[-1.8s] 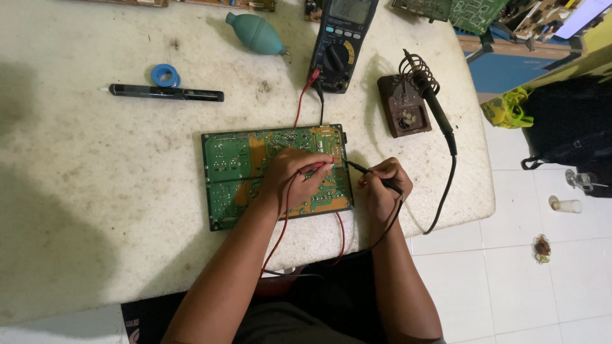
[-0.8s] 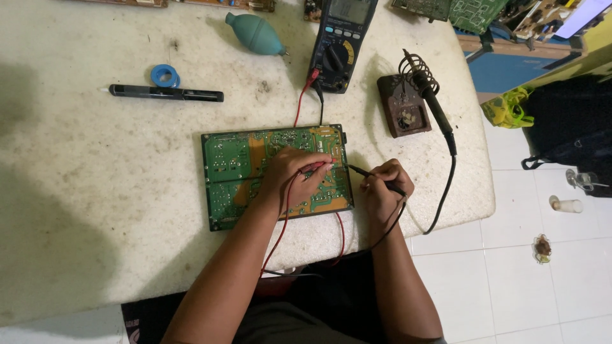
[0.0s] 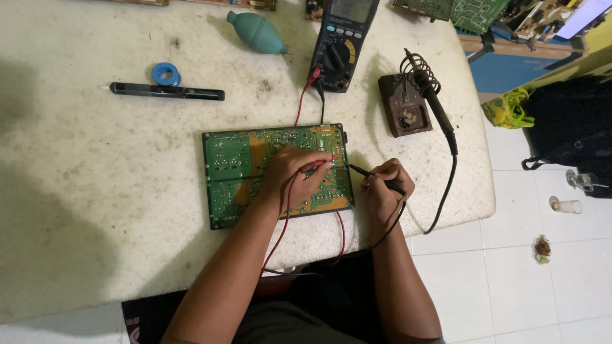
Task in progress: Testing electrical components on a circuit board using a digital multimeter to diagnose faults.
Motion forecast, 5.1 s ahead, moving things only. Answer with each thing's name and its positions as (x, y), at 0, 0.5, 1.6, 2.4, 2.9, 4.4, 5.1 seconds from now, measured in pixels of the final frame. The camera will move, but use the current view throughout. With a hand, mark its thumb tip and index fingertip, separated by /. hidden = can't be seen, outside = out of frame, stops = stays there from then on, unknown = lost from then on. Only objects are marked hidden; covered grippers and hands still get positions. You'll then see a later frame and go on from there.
red multimeter probe: (317, 164) (193, 157) (184, 160) (183, 159) (184, 159) (217, 167) (218, 168)
black multimeter probe: (375, 177) (378, 180) (376, 182) (376, 182) (358, 192) stops
left hand: (326, 164)/(331, 161) (198, 155)/(198, 150) (189, 155)/(192, 154) (189, 154)/(189, 152) (193, 153)/(192, 149) (229, 164)/(225, 163) (229, 165)/(227, 163)
right hand: (369, 179)/(377, 186) (372, 178)/(383, 187) (371, 183)/(379, 193) (370, 184)/(376, 191) (354, 192)/(364, 200) (352, 191)/(360, 200) (351, 192)/(358, 201)

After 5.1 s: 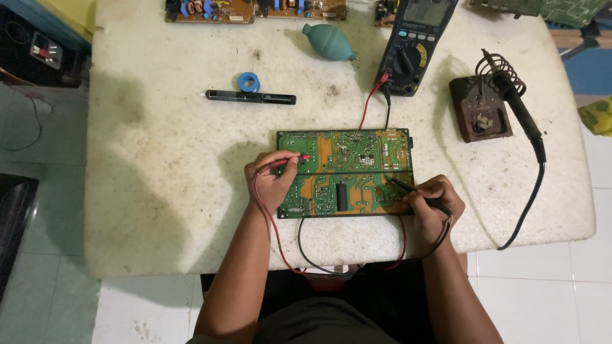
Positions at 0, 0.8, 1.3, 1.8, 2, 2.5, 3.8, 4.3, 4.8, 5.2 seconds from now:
black multimeter probe: (416, 193) (416, 193) (416, 193) (417, 193) (416, 193) (416, 193) (362, 205) (346, 211) stops
right hand: (413, 192)/(420, 202) (412, 191)/(421, 202) (416, 191)/(424, 201) (415, 190)/(424, 201) (415, 191)/(424, 201) (415, 191)/(423, 202) (350, 205)/(357, 206) (343, 209)/(345, 218) (347, 208)/(349, 218) (348, 207)/(351, 218)

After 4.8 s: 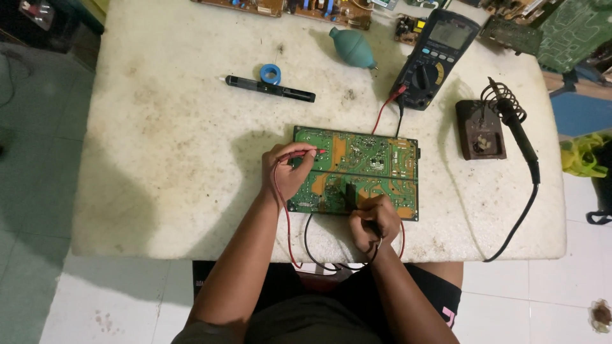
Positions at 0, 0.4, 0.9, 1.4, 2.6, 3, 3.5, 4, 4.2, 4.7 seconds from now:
left hand: (314, 153)/(316, 150) (315, 153)/(316, 150) (310, 154)/(311, 153) (306, 154)/(307, 155) (305, 153)/(307, 154) (306, 153)/(307, 154) (309, 160)/(310, 162) stops

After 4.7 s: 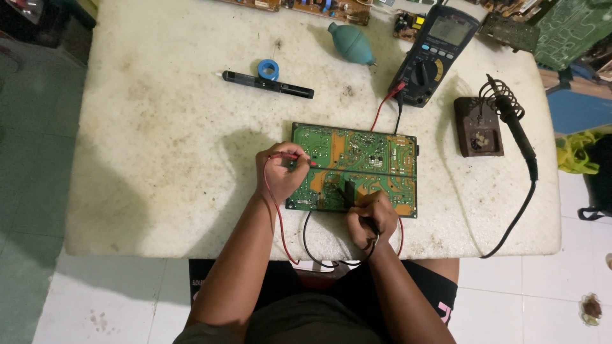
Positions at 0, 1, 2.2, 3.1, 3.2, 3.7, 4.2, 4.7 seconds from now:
black multimeter probe: (354, 208) (378, 181) stops
left hand: (307, 158)/(309, 160) (307, 157)/(308, 158) (308, 157)/(309, 158) (311, 147)/(312, 145) stops
right hand: (355, 207)/(357, 215) (376, 178)/(383, 188) stops

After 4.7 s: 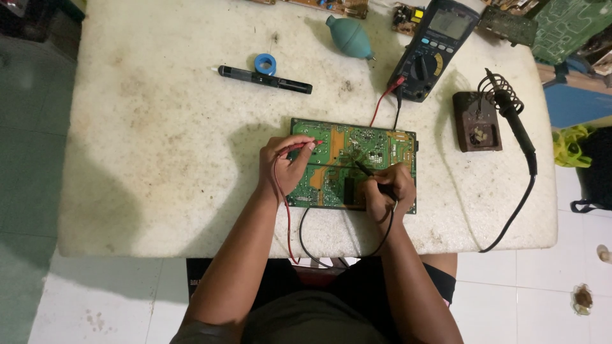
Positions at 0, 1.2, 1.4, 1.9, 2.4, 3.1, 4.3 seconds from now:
black multimeter probe: (375, 178) (375, 178) (379, 175) (355, 160) stops
right hand: (378, 177)/(379, 185) (378, 177)/(380, 186) (381, 174)/(387, 182) (350, 162)/(357, 167) stops

